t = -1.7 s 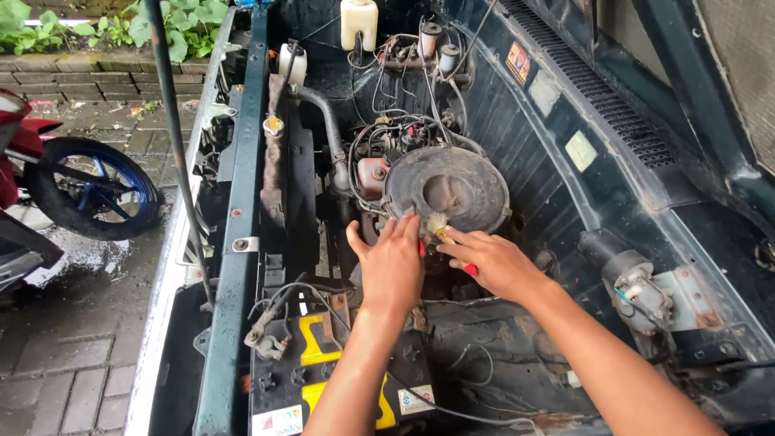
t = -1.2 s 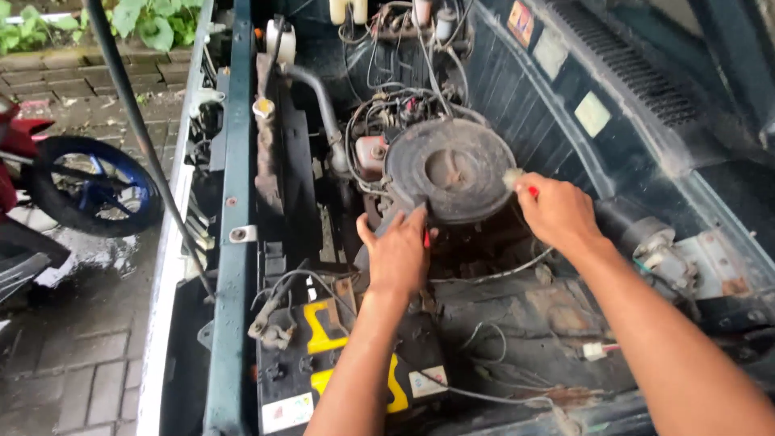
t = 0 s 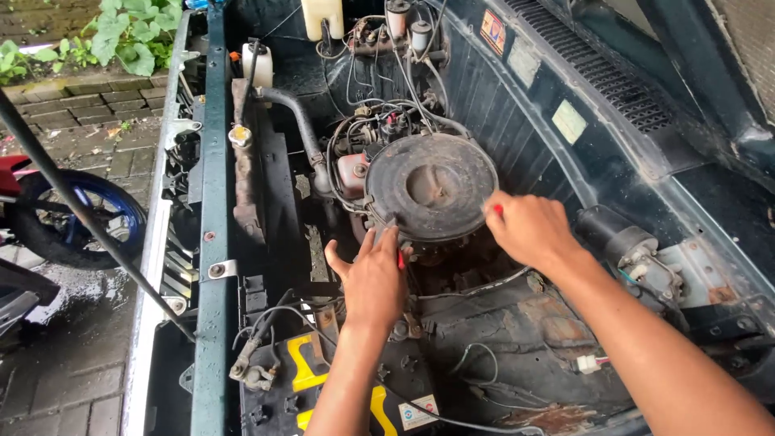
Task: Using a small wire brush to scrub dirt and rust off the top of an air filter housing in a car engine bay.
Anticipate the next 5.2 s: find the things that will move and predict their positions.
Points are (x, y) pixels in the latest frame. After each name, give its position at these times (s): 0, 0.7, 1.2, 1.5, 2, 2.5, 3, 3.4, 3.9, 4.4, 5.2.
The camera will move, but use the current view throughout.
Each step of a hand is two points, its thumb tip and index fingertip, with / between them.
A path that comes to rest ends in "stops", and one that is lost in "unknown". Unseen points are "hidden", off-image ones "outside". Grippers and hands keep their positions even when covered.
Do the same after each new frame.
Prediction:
red-handled brush with pale bristles: (495, 208) (500, 200) (427, 229) (437, 226) (376, 197) (502, 229) (484, 175) (425, 139) (402, 142) (376, 153) (394, 156)
red-handled tool with dark tip: (401, 258) (396, 252) (375, 243) (366, 241) (357, 241) (376, 247) (374, 249) (386, 252) (391, 257) (400, 259) (409, 265)
left hand: (410, 249)/(394, 232) (402, 244)/(388, 227) (384, 232)/(373, 213) (376, 228)/(363, 209) (366, 231)/(355, 212) (381, 240)/(377, 215) (380, 237)/(374, 219) (389, 243)/(384, 222) (393, 247)/(386, 227) (401, 251)/(395, 231) (409, 256)/(401, 240)
right hand: (488, 215)/(492, 220) (493, 207)/(488, 207) (422, 235)/(411, 230) (437, 240)/(431, 247) (377, 201)/(384, 213) (491, 231)/(495, 236) (478, 163)/(485, 183) (424, 142)/(423, 145) (398, 142)/(396, 149) (373, 158)/(364, 161) (387, 158)/(384, 159)

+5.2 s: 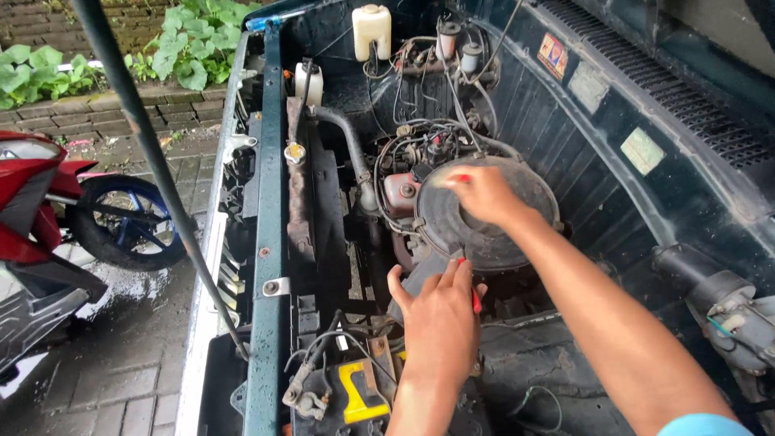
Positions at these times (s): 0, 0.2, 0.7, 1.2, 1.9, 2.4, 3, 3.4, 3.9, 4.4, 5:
red-handled brush with pale bristles: (453, 180) (429, 191) (477, 194) (470, 197) (489, 191) (484, 199) (508, 177) (498, 203) (486, 202) (482, 188) (496, 186)
right hand: (446, 183)/(441, 182) (428, 193)/(417, 201) (475, 191)/(477, 198) (462, 196)/(460, 204) (483, 189)/(477, 190) (480, 192)/(475, 198) (509, 161)/(505, 172) (487, 196)/(490, 218) (477, 202)/(484, 219) (475, 176)/(496, 193) (491, 180)/(512, 196)

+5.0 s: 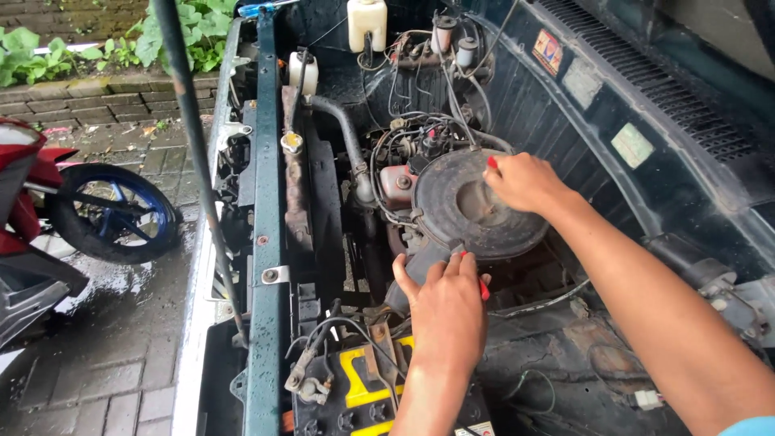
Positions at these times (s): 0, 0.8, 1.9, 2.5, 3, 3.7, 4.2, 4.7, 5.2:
red-handled brush with pale bristles: (493, 176) (475, 182) (413, 177) (423, 158) (428, 166) (434, 157) (457, 152) (444, 196) (506, 243)
red-handled tool with dark tip: (484, 289) (492, 291) (496, 300) (492, 295) (491, 295) (502, 307) (489, 300) (438, 271) (414, 260)
left hand: (478, 280)/(468, 266) (487, 281)/(476, 269) (472, 294)/(478, 292) (482, 288)/(468, 280) (481, 287)/(468, 280) (494, 297)/(479, 284) (481, 291)/(468, 280) (428, 271)/(430, 273) (430, 256)/(423, 240)
right hand: (487, 170)/(508, 185) (469, 172)/(467, 184) (404, 179)/(406, 185) (429, 150)/(420, 171) (424, 149)/(422, 172) (427, 159)/(427, 168) (456, 155)/(455, 157) (441, 200)/(437, 201) (502, 251)/(498, 248)

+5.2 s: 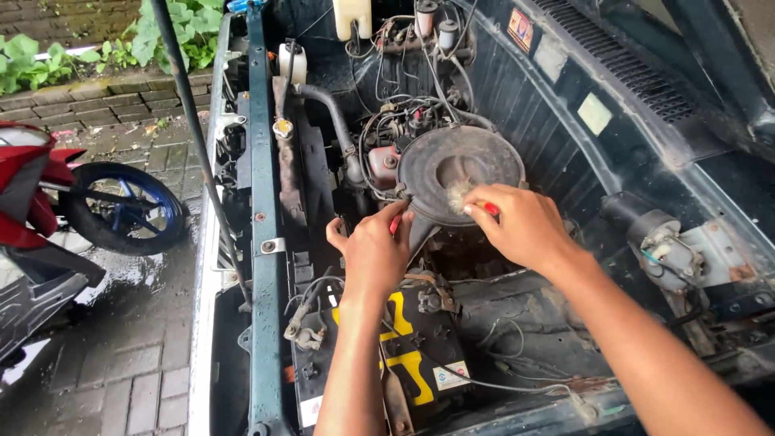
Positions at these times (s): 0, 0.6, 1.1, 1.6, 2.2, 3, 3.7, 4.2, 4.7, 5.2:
red-handled brush with pale bristles: (475, 202) (484, 248) (474, 273) (471, 284) (457, 301) (469, 284) (496, 251) (505, 256) (504, 259) (500, 262)
red-handled tool with dark tip: (396, 223) (381, 211) (369, 211) (370, 211) (374, 214) (384, 219) (410, 228) (423, 229) (411, 235) (392, 228)
left hand: (409, 217)/(404, 205) (391, 206)/(397, 210) (373, 208)/(374, 208) (370, 206)/(376, 208) (371, 206)/(380, 205) (389, 211)/(395, 214) (424, 229)/(429, 227) (435, 229)/(437, 232) (426, 235)/(425, 234) (407, 231)/(407, 235)
right hand: (471, 209)/(468, 208) (485, 252)/(482, 262) (471, 273)/(489, 293) (469, 288)/(490, 308) (455, 305)/(469, 317) (466, 288)/(487, 304) (500, 247)/(505, 272) (503, 253)/(522, 277) (503, 258)/(524, 281) (501, 263)/(519, 287)

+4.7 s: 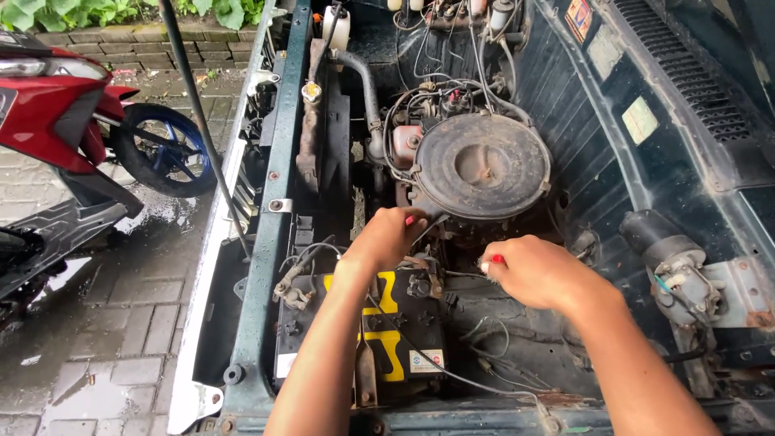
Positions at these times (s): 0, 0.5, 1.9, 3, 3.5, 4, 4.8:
red-handled brush with pale bristles: (494, 260) (490, 263) (483, 265) (478, 271) (476, 271) (475, 272) (517, 243)
red-handled tool with dark tip: (409, 220) (394, 211) (392, 218) (380, 213) (381, 213) (398, 213) (403, 218)
left hand: (424, 223)/(425, 222) (408, 216)/(409, 219) (398, 235)/(396, 242) (385, 229)/(375, 238) (383, 227)/(377, 238) (409, 214)/(410, 211) (411, 216)/(413, 212)
right hand: (493, 259)/(509, 287) (490, 264)/(504, 291) (481, 265)/(495, 290) (476, 269)/(491, 294) (473, 266)/(489, 292) (475, 269)/(475, 289) (516, 241)/(519, 263)

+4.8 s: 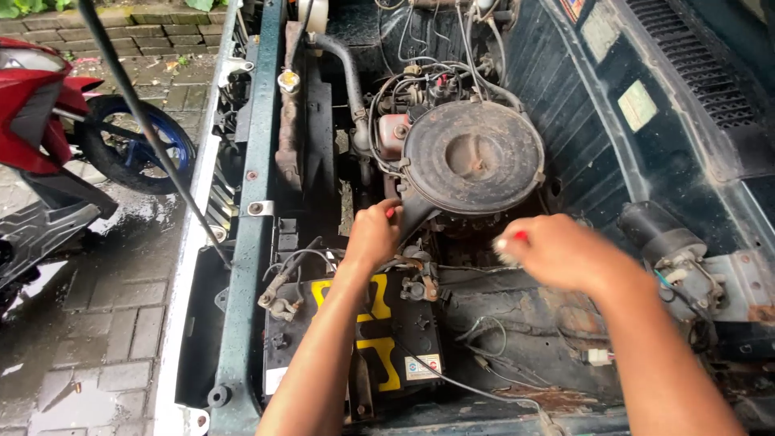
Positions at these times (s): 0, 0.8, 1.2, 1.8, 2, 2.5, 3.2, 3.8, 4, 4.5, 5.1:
red-handled brush with pale bristles: (512, 241) (548, 229) (494, 236) (468, 229) (517, 219) (515, 219) (452, 227) (500, 224) (484, 227) (503, 223) (498, 222)
red-handled tool with dark tip: (391, 213) (445, 246) (426, 226) (447, 244) hidden hidden hidden hidden hidden hidden hidden
left hand: (399, 211)/(401, 206) (458, 247)/(469, 240) (424, 226)/(438, 220) (442, 249)/(448, 246) (437, 251)/(445, 246) (429, 256)/(438, 249) (424, 260)/(435, 250) stops
right hand: (511, 239)/(515, 261) (544, 232)/(537, 233) (505, 242)/(491, 247) (473, 263)/(467, 252) (510, 252)/(509, 246) (507, 249)/(512, 252) (459, 258)/(459, 255) (499, 253)/(498, 252) (484, 256)/(483, 253) (499, 257)/(499, 253) (497, 254)/(496, 245)

